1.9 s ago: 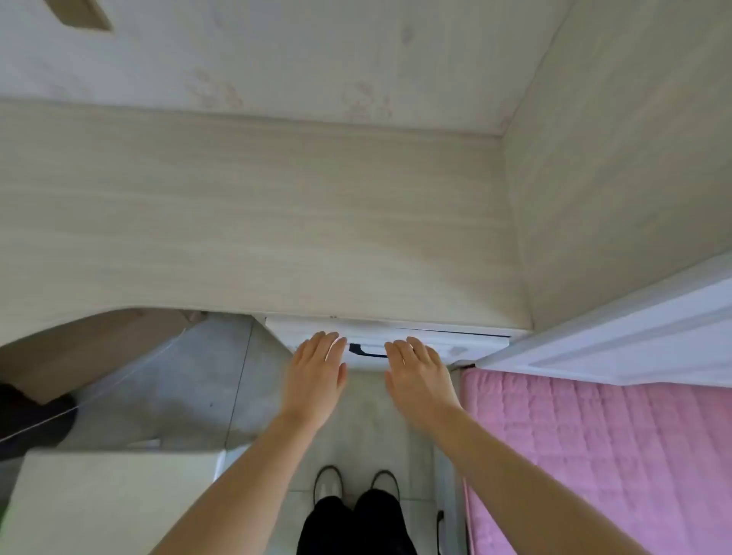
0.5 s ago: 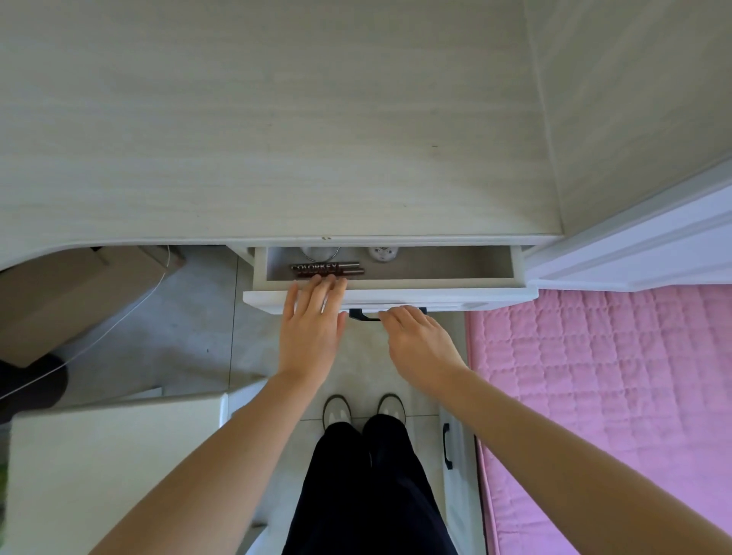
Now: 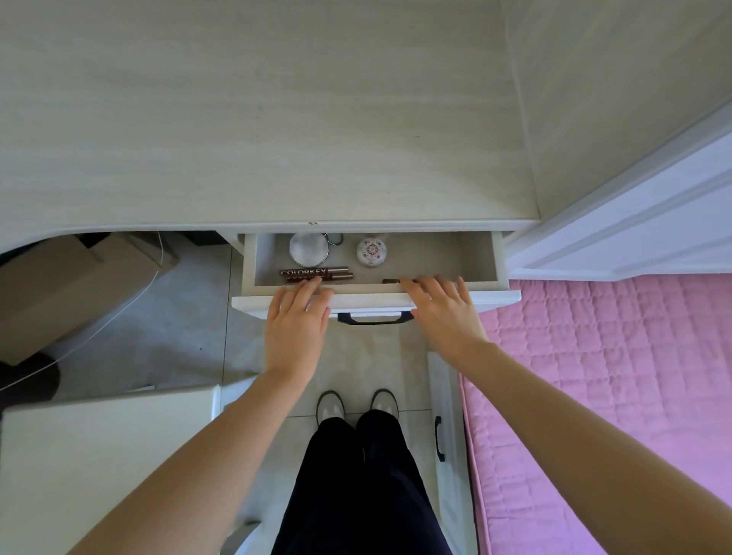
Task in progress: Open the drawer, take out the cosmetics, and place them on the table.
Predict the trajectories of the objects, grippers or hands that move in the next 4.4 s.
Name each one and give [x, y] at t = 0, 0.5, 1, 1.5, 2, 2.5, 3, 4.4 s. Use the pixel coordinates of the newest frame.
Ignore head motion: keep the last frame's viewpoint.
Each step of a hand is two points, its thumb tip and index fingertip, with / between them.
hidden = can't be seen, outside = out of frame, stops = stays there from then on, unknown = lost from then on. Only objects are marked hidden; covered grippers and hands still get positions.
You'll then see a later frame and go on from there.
white drawer with black handle: [375, 275] [375, 294] [376, 320] [380, 323] [386, 327] stops
square brown eyeshadow palette: hidden [317, 297] [317, 297] [317, 297] [317, 297] [316, 294] [319, 290] [224, 178]
round pink and blue compact: hidden [378, 295] [378, 295] [378, 295] [378, 295] [376, 291] [369, 291] [298, 167]
left hand: [321, 306]/[324, 293] [318, 355]/[324, 338] [320, 417]/[323, 388] [330, 404]/[328, 404] [313, 322]/[316, 316] [320, 296]/[302, 289] [330, 300]/[307, 281] [237, 183]/[224, 157]
right hand: [423, 322]/[412, 286] [436, 371]/[413, 334] [443, 430]/[418, 386] [425, 415]/[421, 394] [391, 334]/[388, 316] [372, 295]/[394, 284] [362, 304]/[390, 287] [306, 182]/[322, 149]

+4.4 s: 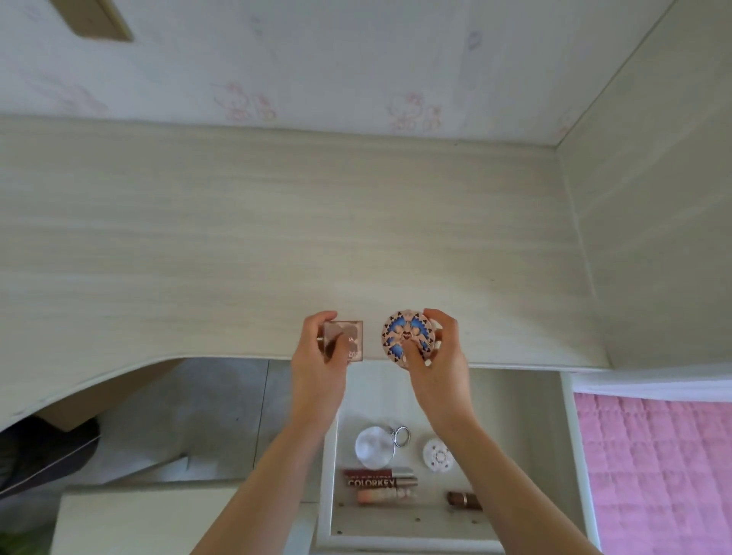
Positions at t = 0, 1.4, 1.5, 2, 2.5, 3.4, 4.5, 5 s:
square brown eyeshadow palette: [343, 341] [325, 259] [326, 258] [326, 237] [329, 213] stops
round pink and blue compact: [409, 338] [378, 254] [378, 252] [378, 243] [379, 215] stops
left hand: [346, 336]/[339, 314] [323, 254]/[310, 235] [327, 260]/[317, 238] [336, 249]/[330, 232] [338, 224]/[332, 206] [353, 313]/[354, 292] [384, 443]/[369, 411] [388, 452]/[379, 429]
right hand: [408, 340]/[424, 312] [377, 251]/[392, 227] [377, 252]/[388, 225] [374, 264]/[375, 233] [376, 233]/[378, 206] [406, 320]/[410, 292] [433, 452]/[446, 435] [425, 463]/[441, 444]

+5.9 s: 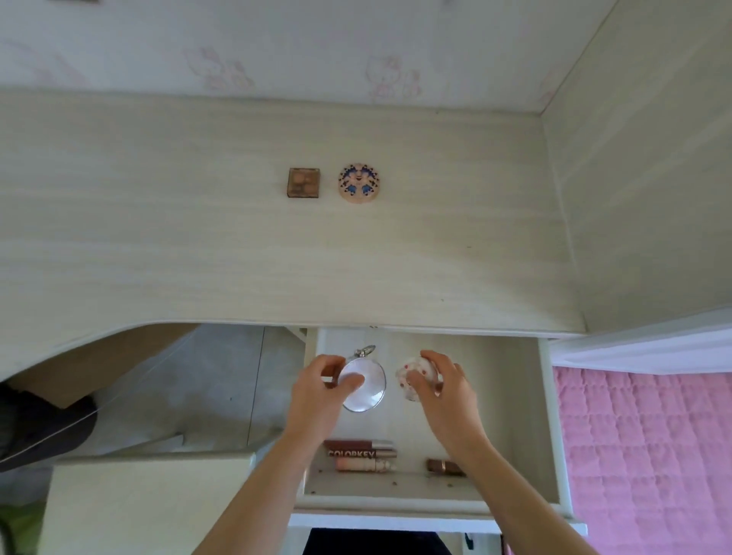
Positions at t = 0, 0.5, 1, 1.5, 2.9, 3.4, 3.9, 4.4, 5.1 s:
round silver jar with ring: [361, 385] [306, 272] [300, 251] [305, 259] [309, 225] [307, 222] stops
small white patterned jar: [417, 379] [378, 274] [355, 251] [358, 260] [360, 226] [357, 220] [352, 215] stops
left hand: [359, 377]/[348, 363] [299, 263]/[292, 256] [294, 242]/[289, 234] [297, 244]/[294, 239] [321, 236]/[319, 214] [324, 239]/[318, 215] [350, 322]/[352, 307] [374, 421]/[376, 409] [358, 439]/[362, 438]
right hand: [412, 372]/[419, 352] [372, 263]/[379, 245] [350, 235]/[355, 222] [359, 243]/[361, 233] [367, 255]/[350, 209] [358, 243]/[358, 202] [402, 333]/[398, 300] [438, 437]/[428, 409] [444, 462]/[439, 454]

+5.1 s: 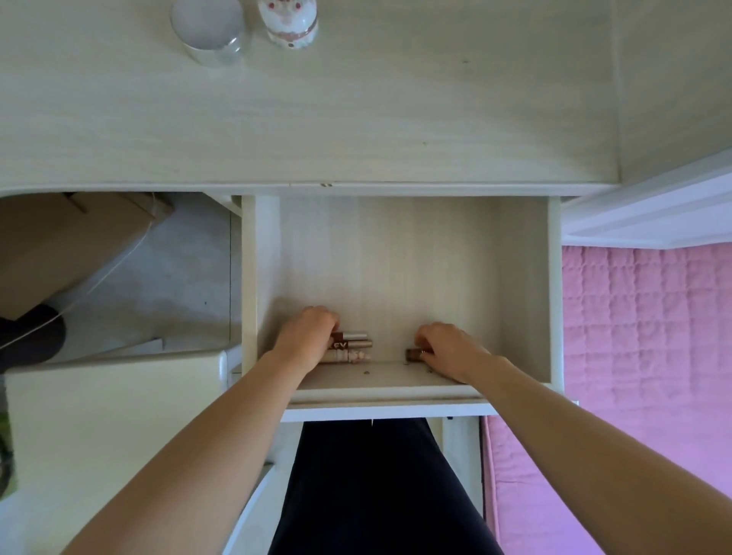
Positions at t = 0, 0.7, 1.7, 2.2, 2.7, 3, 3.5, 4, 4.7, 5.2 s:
red lip gloss with silver cap: [335, 336] [331, 310] [328, 341] [329, 345] [332, 347] [329, 339] [320, 311] [338, 299] [356, 124] [368, 21]
pale pink cosmetic tube: [340, 356] [340, 356] [340, 356] [340, 356] [341, 358] [342, 349] [342, 308] [356, 287] [375, 101] [386, 2]
slim brown Colorkey tube: [340, 344] [340, 344] [361, 337] [357, 334] [377, 321] [391, 318] [401, 302] [420, 284] [456, 107] outside
brown lipstick with gold band: [424, 356] [419, 338] [401, 327] [370, 330] [393, 318] [405, 315] [415, 312] [439, 315] [471, 130] [449, 15]
left hand: [327, 332]/[333, 330] [327, 314]/[326, 310] [332, 355]/[324, 357] [328, 348]/[324, 351] [333, 350]/[324, 345] [345, 346]/[324, 349] [345, 310]/[344, 308] [362, 275]/[365, 283] [365, 86]/[382, 99] outside/[388, 2]
right hand: [424, 349]/[419, 342] [422, 337]/[417, 331] [390, 329]/[394, 326] [362, 331]/[363, 319] [394, 325]/[391, 312] [400, 327]/[402, 313] [409, 325]/[402, 312] [419, 316]/[410, 295] [447, 97]/[448, 108] outside

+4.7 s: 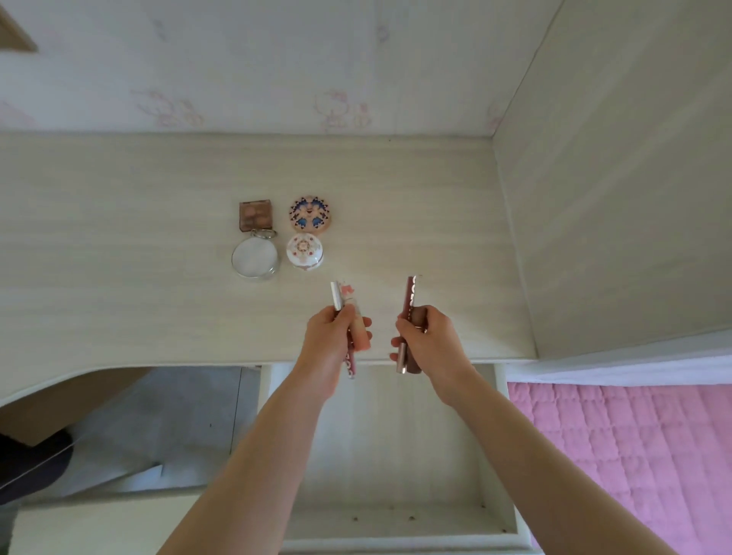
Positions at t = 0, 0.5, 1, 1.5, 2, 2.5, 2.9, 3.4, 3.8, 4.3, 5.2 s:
white drawer with black handle: [383, 458] [383, 458] [383, 458] [383, 458] [383, 458] [383, 458] [383, 458] [383, 458] [383, 458] [384, 444] [381, 411]
red lip gloss with silver cap: [343, 328] [354, 256] [356, 248] [353, 248] [353, 246] [352, 239] stops
pale pink cosmetic tube: [355, 318] [364, 249] [363, 245] stops
slim brown Colorkey tube: [406, 324] [394, 248] [390, 242] [372, 243] stops
brown lipstick with gold band: [416, 339] [404, 258] [401, 251] [398, 246] [383, 247] stops
left hand: [349, 308]/[360, 313] [364, 238]/[366, 247] [367, 235]/[356, 242] [359, 231]/[352, 241] [345, 238]/[345, 239] [346, 243]/[353, 243] [351, 335]/[353, 310] [348, 491]/[344, 459] outside/[345, 545] outside/[352, 530] [312, 496]/[348, 451]
right hand: [400, 317]/[401, 324] [390, 247]/[394, 244] [383, 239]/[395, 238] [379, 230]/[392, 235] [382, 233]/[393, 227] [396, 244]/[398, 232] [414, 337]/[410, 311] [406, 505]/[404, 474] outside/[406, 523] outside/[411, 537] [443, 499]/[408, 453]

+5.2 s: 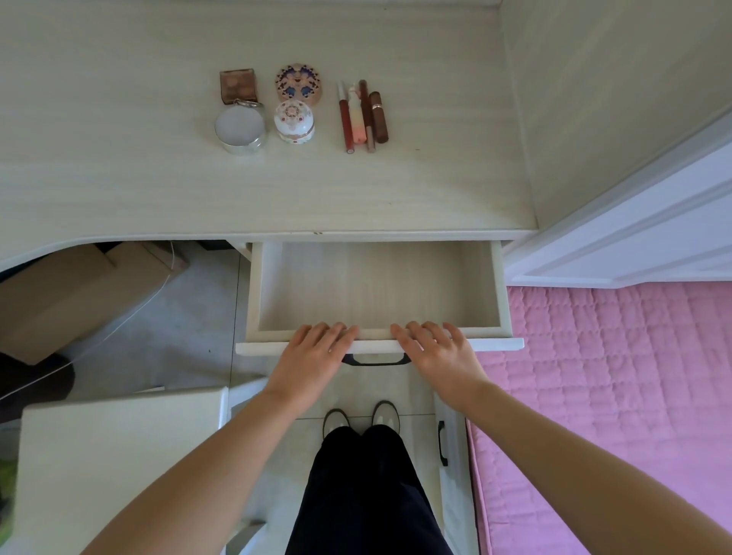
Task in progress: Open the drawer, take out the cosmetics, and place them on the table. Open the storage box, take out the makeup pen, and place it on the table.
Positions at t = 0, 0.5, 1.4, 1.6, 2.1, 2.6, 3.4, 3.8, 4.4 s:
white drawer with black handle: [377, 298] [379, 281] [377, 277] [376, 277] [375, 263] [375, 262] [374, 255] stops
left hand: [310, 368]/[346, 326] [338, 326]/[344, 303] [307, 283]/[305, 290] [308, 282]/[307, 287] [310, 254]/[311, 261] [309, 247]/[313, 252] [319, 254]/[326, 251] [337, 298]/[342, 283] [422, 485]/[440, 458]
right hand: [438, 368]/[405, 329] [438, 320]/[406, 292] [456, 286]/[446, 300] [451, 280]/[445, 290] [445, 258]/[440, 263] [444, 252]/[441, 249] [456, 271]/[450, 266] [452, 329]/[457, 315] outside/[498, 544]

